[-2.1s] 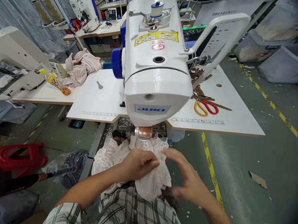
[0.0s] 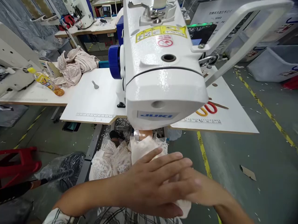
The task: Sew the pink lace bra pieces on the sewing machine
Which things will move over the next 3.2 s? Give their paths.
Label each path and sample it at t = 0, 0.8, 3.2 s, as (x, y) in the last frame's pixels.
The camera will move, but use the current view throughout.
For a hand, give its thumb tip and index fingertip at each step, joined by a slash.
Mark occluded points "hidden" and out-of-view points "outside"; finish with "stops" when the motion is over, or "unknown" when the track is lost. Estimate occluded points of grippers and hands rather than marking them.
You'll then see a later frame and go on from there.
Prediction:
pale pink lace bra: (156, 152) (146, 144) (152, 146)
left hand: (178, 208)/(184, 179) (133, 127)/(130, 128) unknown

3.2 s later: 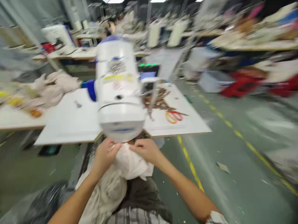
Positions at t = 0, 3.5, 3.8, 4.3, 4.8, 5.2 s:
pale pink lace bra: (106, 190) (128, 208) (124, 183) (122, 157) (123, 163) (128, 165)
right hand: (127, 148)/(134, 155) (148, 198)/(138, 172) (132, 166)/(139, 173) (129, 146)/(136, 150) (131, 176)/(125, 161) (143, 167)/(138, 168)

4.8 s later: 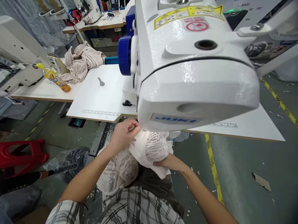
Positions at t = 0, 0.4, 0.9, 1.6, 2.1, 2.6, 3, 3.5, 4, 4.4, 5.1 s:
pale pink lace bra: (151, 151) (159, 155) (156, 153) (153, 149) (154, 147) (152, 147) (156, 149) (173, 160) (156, 175) (158, 191) (153, 173)
left hand: (137, 131)/(137, 132) (138, 129)/(137, 130) outside/(203, 202) (143, 131)/(141, 131) (138, 127)/(138, 127) (137, 125)/(135, 126) (139, 125)/(137, 126) (151, 164)/(156, 152) (152, 154)/(149, 161) (157, 163)/(162, 162) (154, 150)/(145, 154)
right hand: (154, 163)/(146, 146) (169, 159)/(162, 157) unknown

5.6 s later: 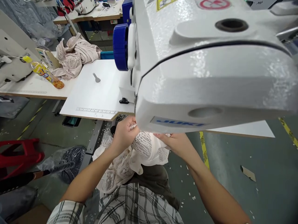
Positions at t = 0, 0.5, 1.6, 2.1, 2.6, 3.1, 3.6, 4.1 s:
pale pink lace bra: (147, 149) (148, 149) (156, 156) (140, 151) (147, 161) stops
pale pink lace bra: (116, 173) (116, 173) (116, 173) (110, 170) (141, 216) (164, 198) (156, 151) (157, 150)
left hand: (136, 127)/(137, 128) (134, 127)/(134, 125) (124, 159)/(130, 148) (103, 183)/(99, 190) (132, 167)/(132, 166) (160, 174)/(150, 180) (139, 131)/(133, 134) (136, 130)/(133, 132)
right hand: (154, 133)/(167, 142) (156, 132)/(166, 139) (186, 153)/(191, 159) (140, 150)/(144, 142) outside/(145, 206) (164, 183)/(158, 155) (157, 133)/(160, 140) (159, 141)/(150, 132)

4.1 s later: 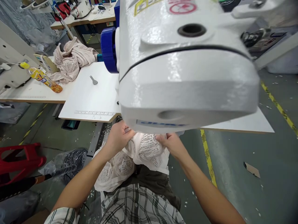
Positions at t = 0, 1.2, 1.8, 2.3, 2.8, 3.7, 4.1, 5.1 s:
pale pink lace bra: (149, 151) hidden (144, 152) (145, 147) (145, 147) (164, 170) (147, 168) (144, 150)
left hand: (132, 131)/(128, 133) outside/(185, 199) (137, 131)/(135, 130) (133, 128)/(131, 128) (131, 126)/(130, 125) (144, 163)/(146, 149) (142, 144)/(138, 148) (128, 143)/(123, 131)

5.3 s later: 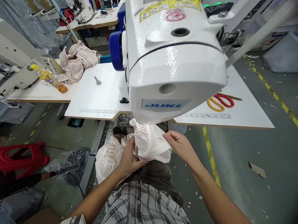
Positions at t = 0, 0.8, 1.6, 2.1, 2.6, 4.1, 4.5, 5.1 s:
pale pink lace bra: (150, 142) (157, 150) (151, 146) (151, 146) (151, 146) (151, 146) (151, 146) hidden
pale pink lace bra: (109, 161) (109, 161) (127, 187) (160, 176) (155, 150) (157, 143) (184, 170) (150, 142)
left hand: (147, 160)/(136, 137) (136, 157)/(137, 143) (121, 164)/(121, 164) (150, 161)/(137, 165) (147, 134)/(138, 138) (132, 128)/(132, 126) (181, 208)/(181, 180) (144, 129)/(136, 130)
right hand: (163, 133)/(169, 143) (193, 152)/(198, 157) unknown

